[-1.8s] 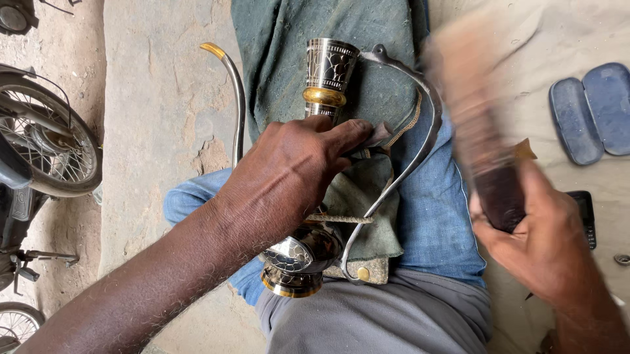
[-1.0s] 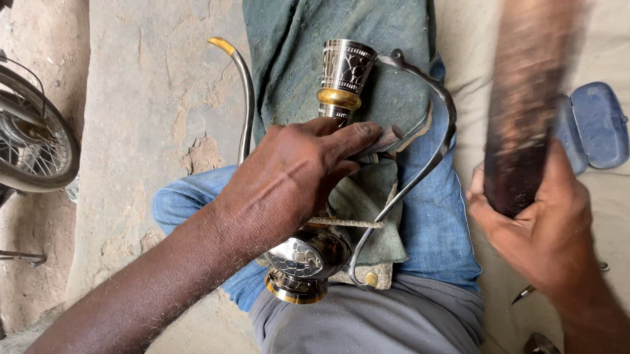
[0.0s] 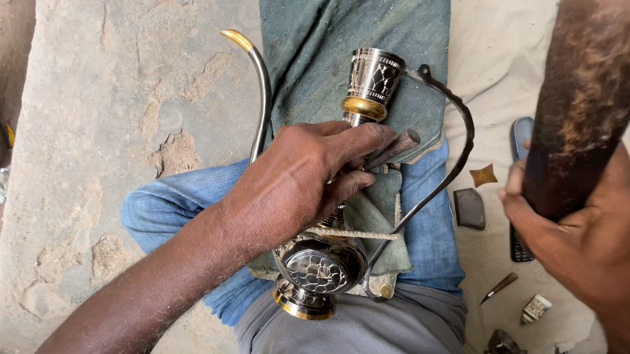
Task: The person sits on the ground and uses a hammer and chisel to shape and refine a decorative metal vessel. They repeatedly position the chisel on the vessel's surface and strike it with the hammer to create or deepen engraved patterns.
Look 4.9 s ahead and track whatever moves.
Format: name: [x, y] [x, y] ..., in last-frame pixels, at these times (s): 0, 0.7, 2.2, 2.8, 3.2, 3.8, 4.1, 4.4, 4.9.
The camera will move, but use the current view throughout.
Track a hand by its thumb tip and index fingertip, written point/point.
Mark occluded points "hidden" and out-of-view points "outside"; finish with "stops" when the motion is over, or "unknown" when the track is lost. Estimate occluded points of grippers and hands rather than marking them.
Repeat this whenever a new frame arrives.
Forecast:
wooden mallet stick: [583, 103] [487, 139] outside [545, 240] outside [520, 68] [523, 29] [507, 52] outside
metal chisel: [390, 150] [380, 151] [368, 145] [309, 81] [400, 80] [398, 80] [396, 75] [391, 75] [382, 69]
left hand: [364, 183]/[387, 136] [367, 176]/[387, 128] [354, 178]/[378, 128] [325, 119]/[323, 93] [386, 119]/[408, 63] [384, 119]/[402, 59] [387, 115]/[404, 57] [382, 117]/[398, 52] [375, 112]/[392, 41]
right hand: [515, 192]/[536, 158] [534, 183]/[547, 146] [584, 194]/[598, 170] [461, 244]/[478, 229] [552, 200]/[605, 167] [591, 147]/[562, 102] [574, 126]/[578, 87] [575, 117]/[567, 67] [610, 94]/[593, 73]

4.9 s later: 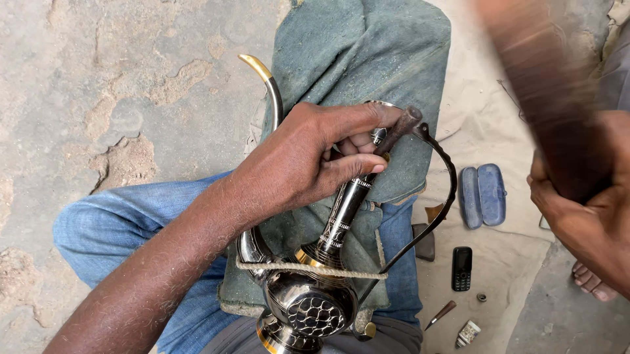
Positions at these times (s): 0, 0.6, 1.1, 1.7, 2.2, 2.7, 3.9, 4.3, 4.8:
wooden mallet stick: [546, 93] [609, 103] [623, 109] [558, 108] [548, 106] [512, 92] [617, 118] [608, 75] [420, 228]
metal chisel: [396, 134] [388, 131] [415, 126] [421, 127] [422, 124] [410, 121] [404, 114] [330, 133] [302, 281]
left hand: [384, 169]/[408, 112] [375, 171]/[394, 115] [400, 158]/[418, 116] [401, 161]/[425, 114] [400, 156]/[428, 106] [394, 155]/[413, 104] [386, 150]/[405, 100] [345, 170]/[340, 108] [338, 311]/[328, 283]
right hand: [545, 175]/[534, 156] [562, 149]/[553, 151] [544, 192]/[537, 195] [539, 188]/[558, 166] [527, 191]/[541, 159] [536, 161]/[550, 129] [553, 109]/[594, 60] [526, 173]/[539, 130] [393, 247]/[402, 225]

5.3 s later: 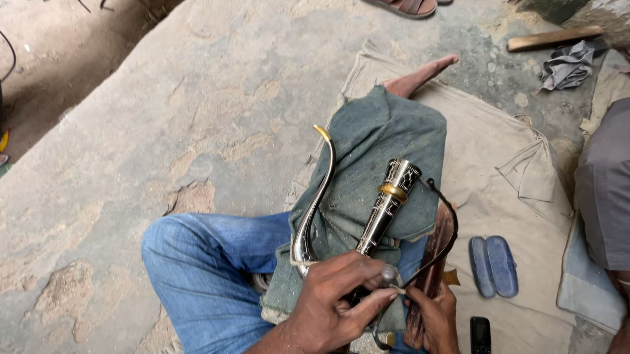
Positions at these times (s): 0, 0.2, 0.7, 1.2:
wooden mallet stick: [429, 275] [432, 264] [450, 252] [436, 272]
metal chisel: [386, 277] [387, 277] [380, 265] [331, 238]
left hand: [392, 297]/[386, 272] [389, 295]/[385, 270] [386, 281]/[382, 258] [347, 266]/[343, 248]
right hand: [406, 284]/[412, 275] [405, 277]/[411, 264] [403, 257]/[409, 255] [412, 275]/[416, 273]

